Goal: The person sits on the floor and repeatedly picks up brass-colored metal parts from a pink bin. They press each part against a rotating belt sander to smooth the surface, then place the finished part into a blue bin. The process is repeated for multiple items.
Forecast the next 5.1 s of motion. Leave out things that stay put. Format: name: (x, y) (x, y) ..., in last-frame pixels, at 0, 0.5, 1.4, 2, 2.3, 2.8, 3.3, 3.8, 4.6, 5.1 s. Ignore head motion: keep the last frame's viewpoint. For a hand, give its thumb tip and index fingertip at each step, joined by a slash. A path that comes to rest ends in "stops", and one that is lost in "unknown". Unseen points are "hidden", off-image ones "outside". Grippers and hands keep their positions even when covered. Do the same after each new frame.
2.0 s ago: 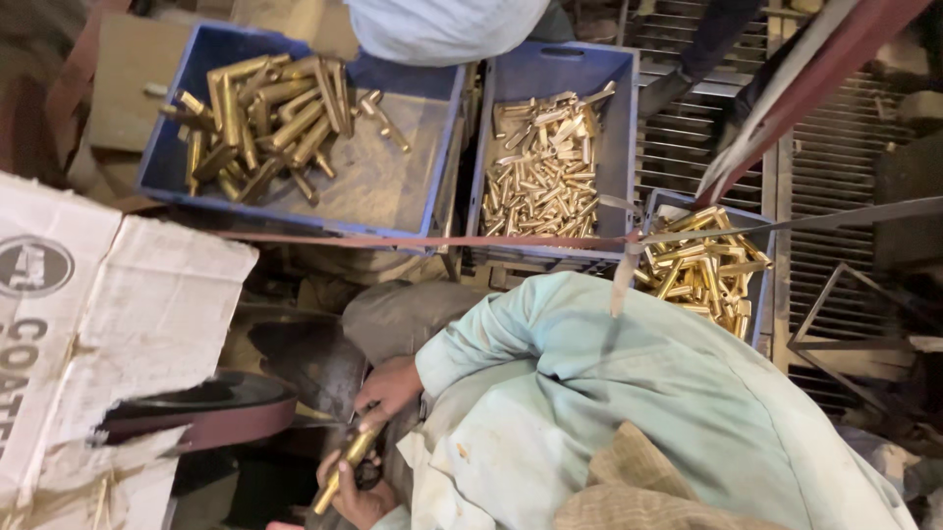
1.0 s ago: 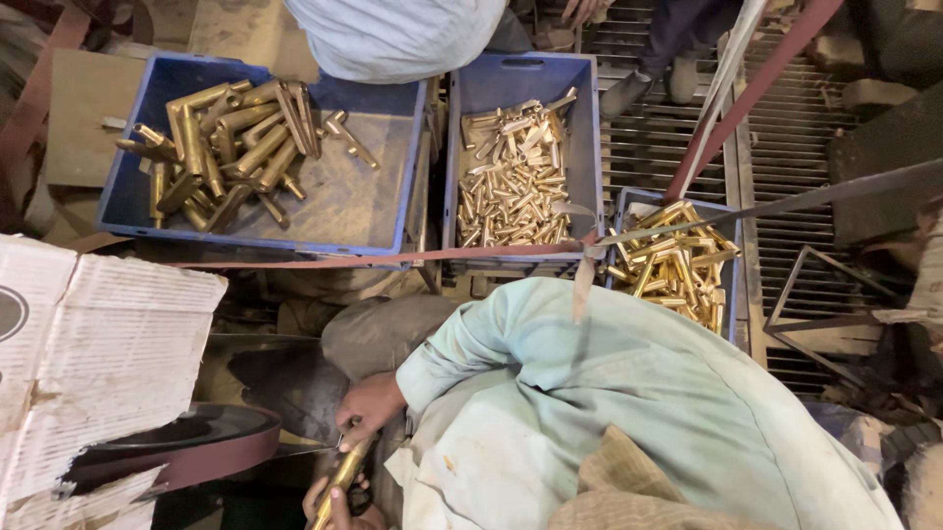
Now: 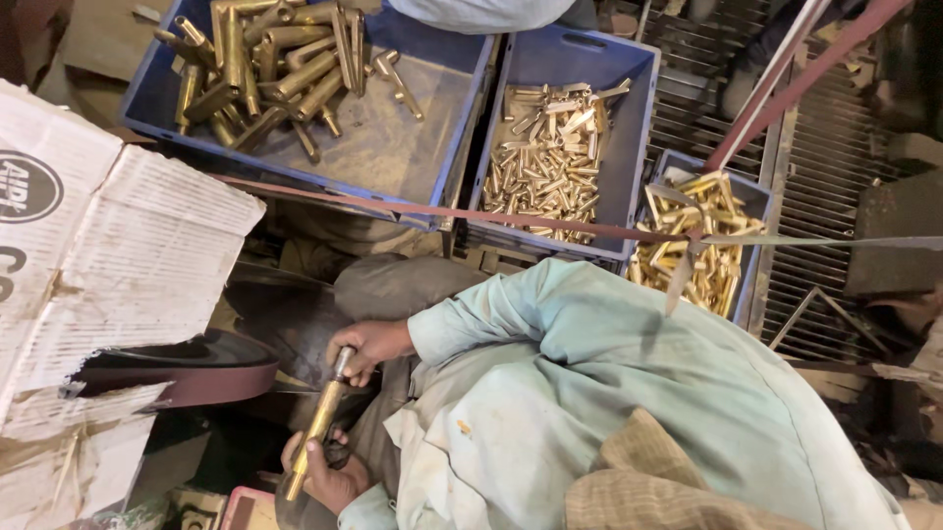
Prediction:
L-shaped brass handle: (315, 433) (322, 402) (311, 361) (316, 358) (316, 355) (316, 355) (313, 417) (299, 373) (313, 348) (316, 348)
short steel holding rod: (343, 362) (350, 333) (332, 299) (341, 289) (343, 288) (340, 287) (356, 346) (333, 306) (340, 283) (340, 284)
small dark gray rag: (334, 453) (339, 416) (330, 384) (330, 384) (331, 380) (332, 377) (332, 445) (318, 397) (330, 368) (334, 366)
left hand: (308, 443)/(300, 437) (314, 416)/(303, 408) (295, 376)/(301, 365) (295, 374)/(301, 370) (296, 371)/(303, 365) (296, 369)/(305, 363) (301, 436)/(286, 422) (281, 388)/(280, 381) (294, 362)/(296, 358) (295, 360)/(302, 357)
right hand: (346, 374)/(332, 368) (354, 346)/(345, 337) (330, 314)/(333, 303) (334, 305)/(335, 289) (336, 303)/(340, 291) (333, 303)/(338, 292) (359, 359)/(339, 346) (335, 319)/(327, 310) (335, 296)/(336, 287) (332, 297)/(330, 283)

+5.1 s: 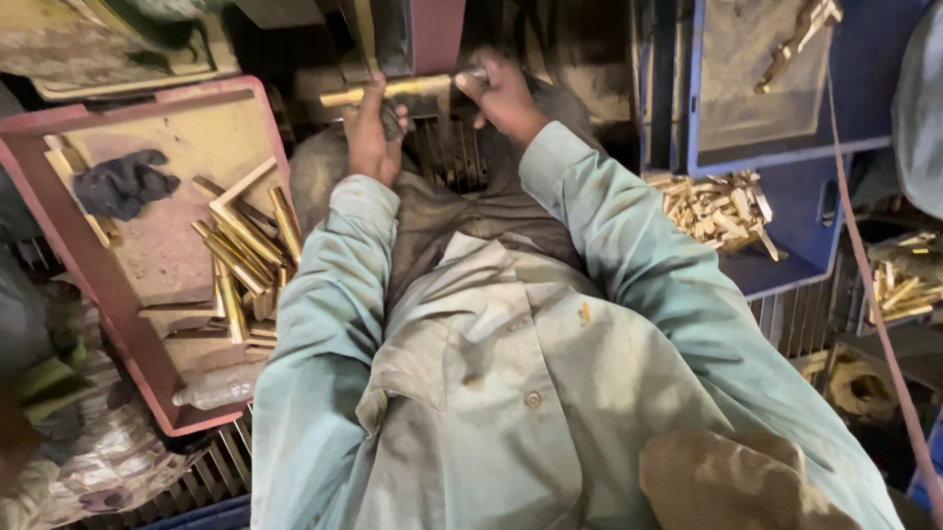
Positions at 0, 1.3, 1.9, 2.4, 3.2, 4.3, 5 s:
short steel holding rod: (473, 77) (482, 66) (481, 67) (466, 79) (482, 60) (467, 77) (470, 74)
left hand: (378, 74)/(374, 81) (389, 76)/(378, 66) (391, 72)/(384, 72) (388, 69)/(385, 79) (396, 78)/(378, 60) (392, 71)/(387, 82) (394, 70)/(387, 68)
right hand: (458, 76)/(465, 65) (470, 71)/(474, 62) (468, 64)/(472, 70) (464, 62)/(468, 74) (470, 68)/(473, 55) (471, 60)/(475, 70) (478, 57)/(482, 63)

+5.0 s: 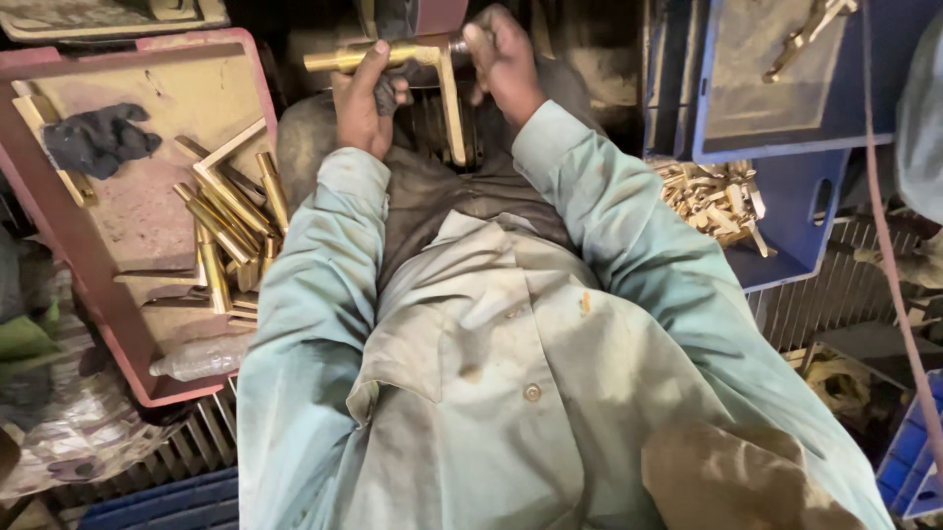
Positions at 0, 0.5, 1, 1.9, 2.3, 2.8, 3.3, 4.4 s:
L-shaped brass handle: (386, 56) (401, 131) (390, 61) (392, 68) (389, 68) (390, 68) (386, 73) (183, 166)
short steel holding rod: (461, 49) (530, 135) (488, 63) (465, 60) (477, 55) (477, 61) (465, 71) (469, 158)
small dark gray rag: (386, 94) (376, 172) (370, 102) (384, 105) (379, 109) (379, 108) (374, 112) (190, 196)
left hand: (381, 44)/(372, 42) (372, 136)/(348, 102) (359, 44)/(356, 42) (370, 51)/(367, 64) (371, 59)/(368, 58) (376, 63)/(363, 54) (351, 48)/(360, 62) (144, 140)/(137, 136)
right hand: (470, 31)/(474, 37) (517, 145)/(538, 123) (476, 76)/(481, 60) (462, 42)/(467, 55) (461, 53)/(464, 48) (466, 64)/(470, 46) (462, 57)/(474, 68) (480, 149)/(463, 159)

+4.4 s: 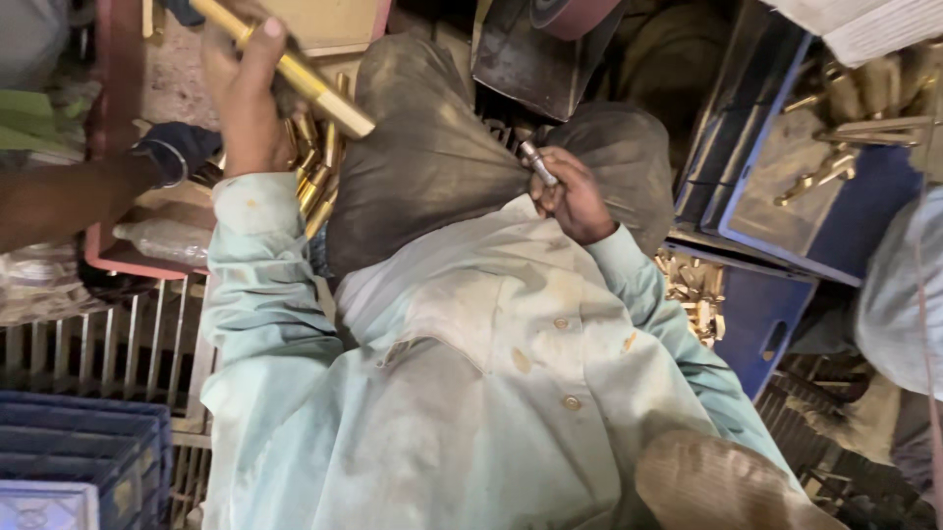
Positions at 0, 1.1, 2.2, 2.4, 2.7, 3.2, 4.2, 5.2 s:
L-shaped brass handle: hidden hidden hidden hidden hidden (706, 115) (336, 160) (331, 139)
short steel holding rod: (538, 163) (591, 145) hidden hidden hidden hidden (537, 207) (501, 227)
small dark gray rag: (286, 100) (413, 113) (434, 145) (434, 141) (438, 134) (439, 114) (430, 216) (434, 215)
left hand: (271, 29)/(259, 23) (406, 113)/(405, 71) (439, 137)/(445, 118) (442, 134)/(447, 115) (447, 126)/(453, 109) (450, 113)/(455, 89) (410, 196)/(424, 166) (448, 200)/(451, 171)
right hand: (551, 159)/(532, 162) (584, 154)/(585, 143) unknown

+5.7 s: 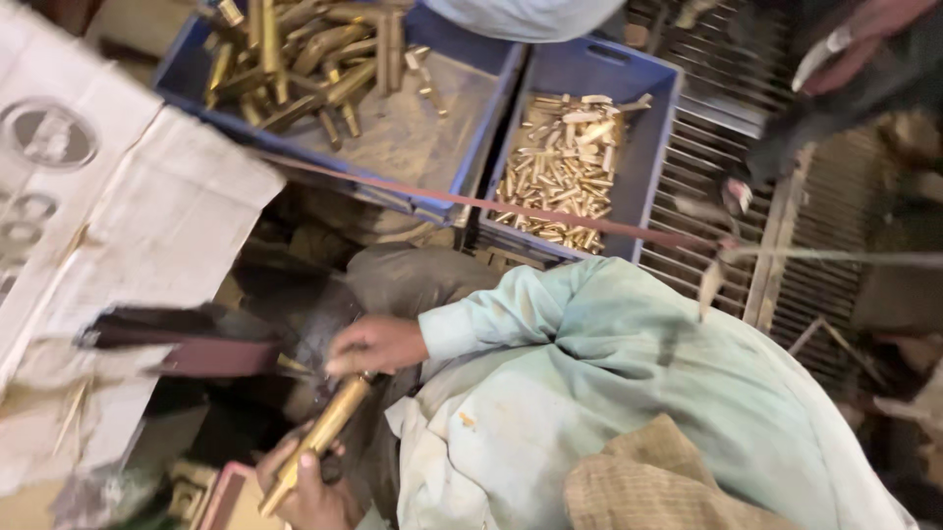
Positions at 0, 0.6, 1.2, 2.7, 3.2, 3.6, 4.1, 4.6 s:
L-shaped brass handle: (320, 439) (257, 355) (280, 314) (267, 339) (270, 338) (275, 309) (279, 308) (286, 304)
short steel holding rod: (368, 374) (306, 279) (313, 252) (314, 274) (313, 270) (308, 250) (313, 247) (318, 243)
small dark gray rag: (327, 465) (269, 387) (291, 341) (287, 368) (286, 367) (290, 334) (296, 332) (303, 325)
left hand: (305, 456)/(288, 444) (233, 375)/(233, 368) (254, 329)/(262, 321) (251, 355)/(247, 345) (249, 353)/(250, 346) (255, 321)/(255, 317) (259, 319)/(261, 316) (263, 313)/(274, 308)
right hand: (336, 369)/(340, 374) (309, 295)/(300, 282) (306, 265)/(309, 257) (323, 289)/(309, 274) (317, 288)/(310, 271) (308, 264)/(306, 254) (307, 260)/(311, 253) (309, 255)/(310, 245)

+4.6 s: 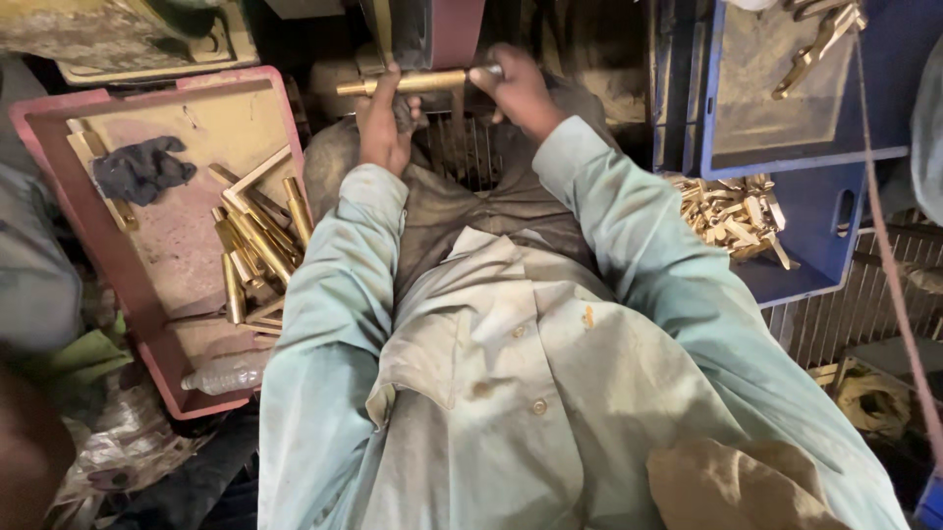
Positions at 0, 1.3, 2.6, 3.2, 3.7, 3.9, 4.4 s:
L-shaped brass handle: (410, 82) (409, 67) (417, 78) (413, 66) (418, 67) (418, 68) (406, 60)
short steel holding rod: (488, 72) (494, 55) (491, 68) (496, 58) (489, 58) (485, 58) (492, 53)
left hand: (393, 66)/(398, 73) (396, 67)/(385, 48) (407, 63)/(404, 66) (396, 60)/(392, 48) (401, 57)/(404, 61) (401, 52)/(403, 66) (400, 63)/(387, 43)
right hand: (472, 72)/(477, 65) (485, 65)/(492, 46) (486, 57)/(489, 67) (488, 63)/(494, 50) (485, 41)/(493, 54) (483, 42)/(489, 56) (487, 59)/(491, 38)

